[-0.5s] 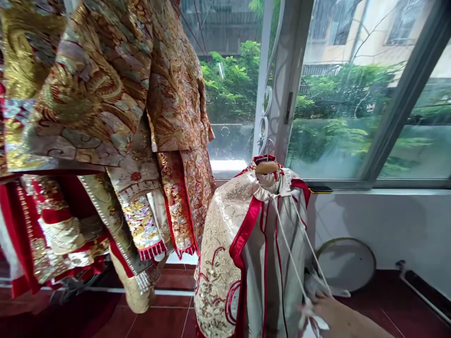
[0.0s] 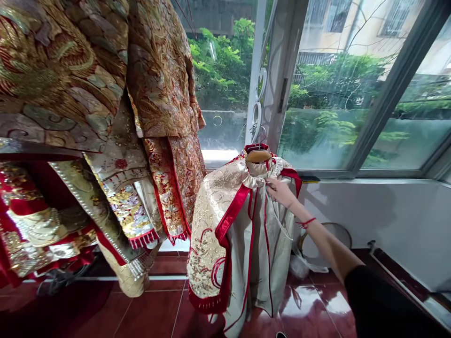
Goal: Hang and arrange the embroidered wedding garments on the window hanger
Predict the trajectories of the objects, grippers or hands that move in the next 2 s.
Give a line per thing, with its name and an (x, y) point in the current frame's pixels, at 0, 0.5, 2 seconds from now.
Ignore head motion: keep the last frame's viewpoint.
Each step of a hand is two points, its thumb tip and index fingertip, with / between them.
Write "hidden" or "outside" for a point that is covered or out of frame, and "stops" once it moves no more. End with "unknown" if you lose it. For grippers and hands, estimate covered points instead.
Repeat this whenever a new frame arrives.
cream embroidered drawstring skirt: (240, 235) (251, 224) (266, 212)
right hand: (268, 186)/(265, 185) (273, 192)/(272, 189) (286, 225)/(288, 235)

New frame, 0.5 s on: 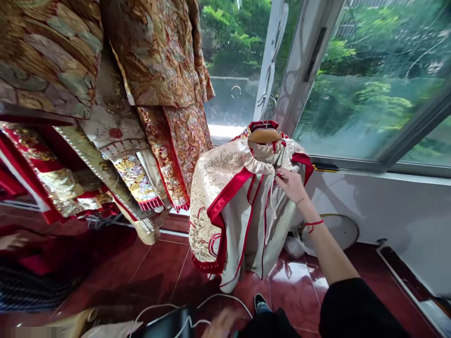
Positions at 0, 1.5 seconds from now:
cream embroidered drawstring skirt: (243, 207) (260, 199)
left hand: (265, 333)/(268, 305) (269, 178)/(271, 183)
right hand: (272, 179)/(273, 175) (280, 214)/(281, 223)

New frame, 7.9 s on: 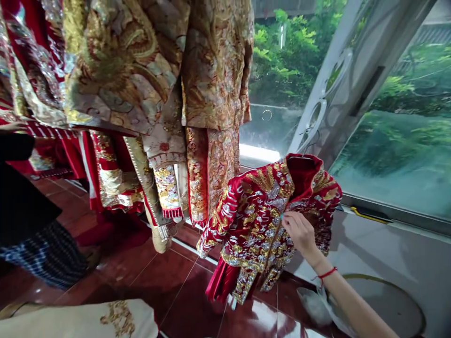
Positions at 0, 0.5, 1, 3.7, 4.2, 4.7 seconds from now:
red embroidered jacket: (271, 221) (281, 216) (298, 214) hidden hidden hidden
red skirt with embroidered panels: (222, 280) (222, 280) hidden (256, 241) (255, 245) (273, 237)
right hand: (288, 215)/(287, 218) (283, 219)/(286, 228) unknown

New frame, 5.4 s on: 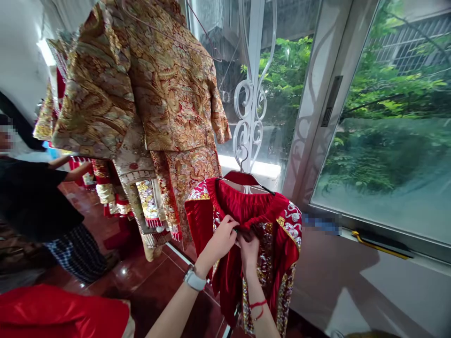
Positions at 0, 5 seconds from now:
red skirt with embroidered panels: (247, 253) outside
left hand: (233, 231)/(244, 228) outside/(221, 330)

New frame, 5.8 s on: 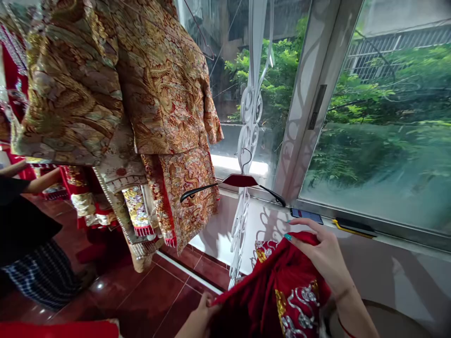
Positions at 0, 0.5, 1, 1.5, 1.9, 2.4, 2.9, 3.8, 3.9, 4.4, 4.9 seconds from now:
red skirt with embroidered panels: (271, 296) (241, 293) (235, 273) (244, 264) (240, 254) (241, 264) (248, 264) (259, 257) (257, 260) (259, 260) (263, 251)
black and dark red hanger: (240, 181) (240, 181) (240, 181) (249, 182) (246, 182) (246, 182) (245, 184) (246, 182) (247, 183) (250, 184) (254, 184)
left hand: (209, 333)/(223, 307) (180, 262)/(189, 237) (187, 226)/(193, 217) (204, 218)/(205, 214) (198, 204)/(203, 198) (226, 192)/(227, 189) (217, 190)/(220, 190) (222, 192)/(225, 187) (223, 192)/(226, 188) (226, 194)/(229, 193) (231, 199)/(233, 201)
right hand: (291, 237)/(291, 227) (299, 243)/(281, 223) (283, 211)/(297, 191) (283, 216)/(297, 194) unknown

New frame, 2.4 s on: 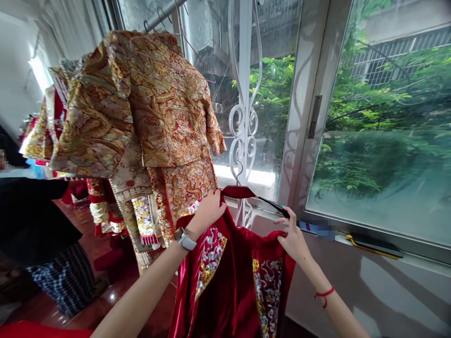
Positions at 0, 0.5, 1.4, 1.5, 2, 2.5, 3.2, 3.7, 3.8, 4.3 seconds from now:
red skirt with embroidered panels: (233, 277) (241, 278) (253, 272) (251, 275) (250, 275) (253, 265) (236, 269) (224, 267) (227, 267) (238, 264)
left hand: (221, 201)/(223, 199) (212, 200)/(217, 200) (217, 202)/(221, 197) (218, 202)/(222, 198) (220, 204)/(225, 203) (224, 209)/(227, 211) (219, 206)/(222, 201) (210, 217)/(218, 197) (209, 218)/(221, 199) (211, 228)/(223, 208)
right hand: (282, 236)/(283, 209) (306, 239)/(310, 212) (314, 211)/(305, 205) (309, 200)/(302, 193) (300, 188)/(288, 175) (325, 152)/(318, 140) (273, 216)/(270, 201) (266, 217)/(269, 212) (270, 218)/(272, 213) (273, 197)/(276, 196)

